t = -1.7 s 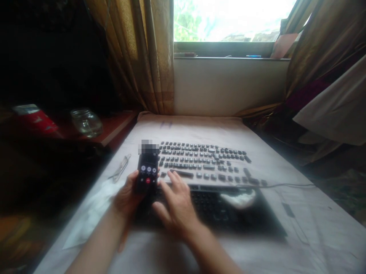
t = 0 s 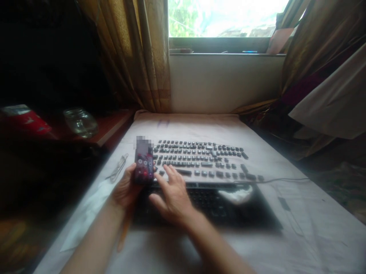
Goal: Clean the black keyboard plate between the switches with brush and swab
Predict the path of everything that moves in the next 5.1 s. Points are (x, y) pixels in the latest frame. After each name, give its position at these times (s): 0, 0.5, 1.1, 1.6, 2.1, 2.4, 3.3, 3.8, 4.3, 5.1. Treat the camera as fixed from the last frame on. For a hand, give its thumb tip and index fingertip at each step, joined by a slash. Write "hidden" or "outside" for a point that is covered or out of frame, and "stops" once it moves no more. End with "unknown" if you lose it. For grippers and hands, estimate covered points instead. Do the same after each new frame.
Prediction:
black smartphone: (144, 161) (142, 162) (145, 164) (142, 162) (139, 160) (141, 162) (139, 163) (136, 157) (140, 149) (143, 148)
left hand: (138, 164)/(147, 161) (137, 164)/(146, 160) (138, 165)/(149, 162) (136, 164)/(145, 161) (133, 160)/(141, 157) (134, 165)/(145, 160) (133, 165)/(144, 161) (132, 159)/(137, 158) (140, 151)/(138, 150) (143, 155)/(139, 151)
right hand: (150, 197)/(155, 175) (158, 190)/(161, 172) (146, 200)/(152, 176) (173, 193)/(171, 177) (185, 191)/(180, 177) (153, 198)/(154, 176) (143, 193)/(149, 170) (178, 188)/(178, 172) (203, 184)/(203, 169) (218, 180)/(218, 165)

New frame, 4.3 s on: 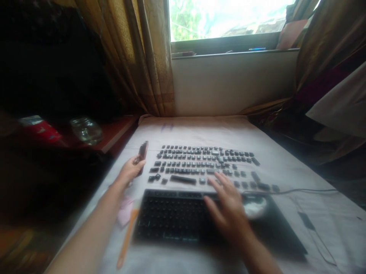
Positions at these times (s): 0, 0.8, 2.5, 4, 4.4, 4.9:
small white cleaning wipe: (254, 208) (254, 208) (231, 204) (236, 202) (227, 208) hidden
right hand: (208, 195)/(207, 179) (225, 192)/(224, 175) (237, 205)/(233, 206) (243, 205)/(237, 203) (234, 208)/(229, 212) (220, 209)/(217, 214)

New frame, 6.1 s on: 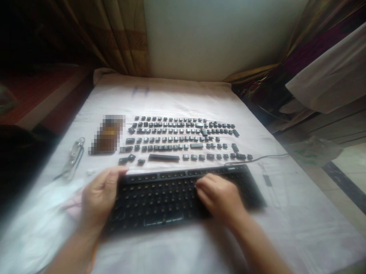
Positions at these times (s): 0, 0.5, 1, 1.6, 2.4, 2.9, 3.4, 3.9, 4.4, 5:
small white cleaning wipe: (197, 183) (192, 188) (197, 188) (203, 189) (197, 197) (195, 197) (199, 193) (204, 190) hidden hidden
left hand: (116, 173)/(124, 171) (117, 173)/(126, 172) (118, 173)/(127, 172) (118, 173)/(128, 173) (120, 173)/(127, 171) (120, 173)/(127, 172) (121, 173)/(128, 172) (121, 173)/(128, 172) (125, 176)/(132, 174) (126, 176)/(133, 174)
right hand: (201, 185)/(199, 190) (197, 188)/(194, 192) (196, 189)/(194, 193) (208, 189)/(204, 190) (206, 198)/(200, 199) (202, 198)/(197, 202) (201, 197)/(197, 202) (211, 193)/(207, 193) (202, 200)/(196, 201) (202, 201)/(195, 204)

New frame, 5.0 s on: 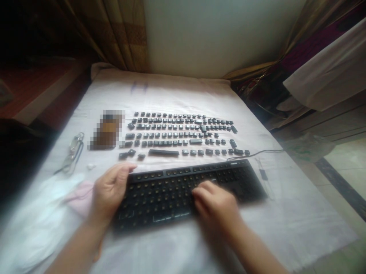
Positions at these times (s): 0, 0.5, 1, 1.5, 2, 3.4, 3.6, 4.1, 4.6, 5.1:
small white cleaning wipe: hidden (193, 191) (194, 191) (190, 185) (193, 184) (204, 203) (210, 204) (210, 209) (205, 227) (201, 227)
left hand: (127, 169)/(134, 168) (127, 169)/(134, 168) (127, 168)/(134, 168) (127, 169)/(134, 168) (133, 172)/(138, 169) (210, 204)/(200, 205) (216, 203)/(203, 208) (218, 212)/(200, 211) (206, 222)/(191, 207) (201, 225)/(197, 214)
right hand: (201, 193)/(195, 196) (201, 190)/(195, 191) (202, 190)/(196, 190) (197, 185)/(191, 184) (197, 184)/(197, 186) (210, 204)/(211, 209) (215, 204)/(219, 211) (213, 209)/(214, 212) (214, 218)/(205, 219) (209, 228)/(203, 230)

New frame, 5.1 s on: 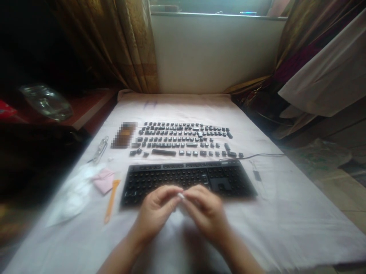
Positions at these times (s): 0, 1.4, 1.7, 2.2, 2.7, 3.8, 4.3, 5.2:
small white cleaning wipe: (181, 199) (175, 206) (178, 206) (178, 204) (178, 199) (184, 183) (184, 183) (179, 184)
left hand: (181, 198)/(181, 194) (176, 201)/(175, 207) (177, 204)/(175, 209) (176, 202)/(179, 206) (179, 197)/(177, 204) (132, 166)/(135, 166) stops
right hand: (185, 199)/(180, 199) (178, 202)/(178, 207) (179, 204)/(183, 209) (181, 204)/(178, 206) (182, 199)/(179, 203) (189, 183)/(186, 188) (189, 182)/(186, 187) (184, 184)/(181, 188)

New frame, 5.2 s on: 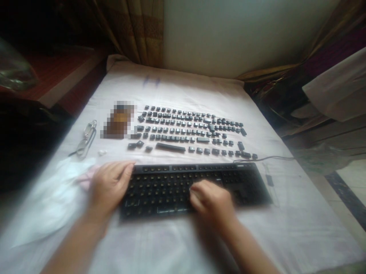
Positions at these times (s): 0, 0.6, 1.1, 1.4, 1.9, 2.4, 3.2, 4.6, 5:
right hand: (197, 190)/(193, 194) (197, 190)/(193, 194) (190, 190)/(187, 197) (190, 190)/(187, 197) (190, 186)/(188, 190) (186, 184)/(184, 188) (181, 185)/(178, 190) (183, 192)/(180, 197) (184, 192)/(180, 197)

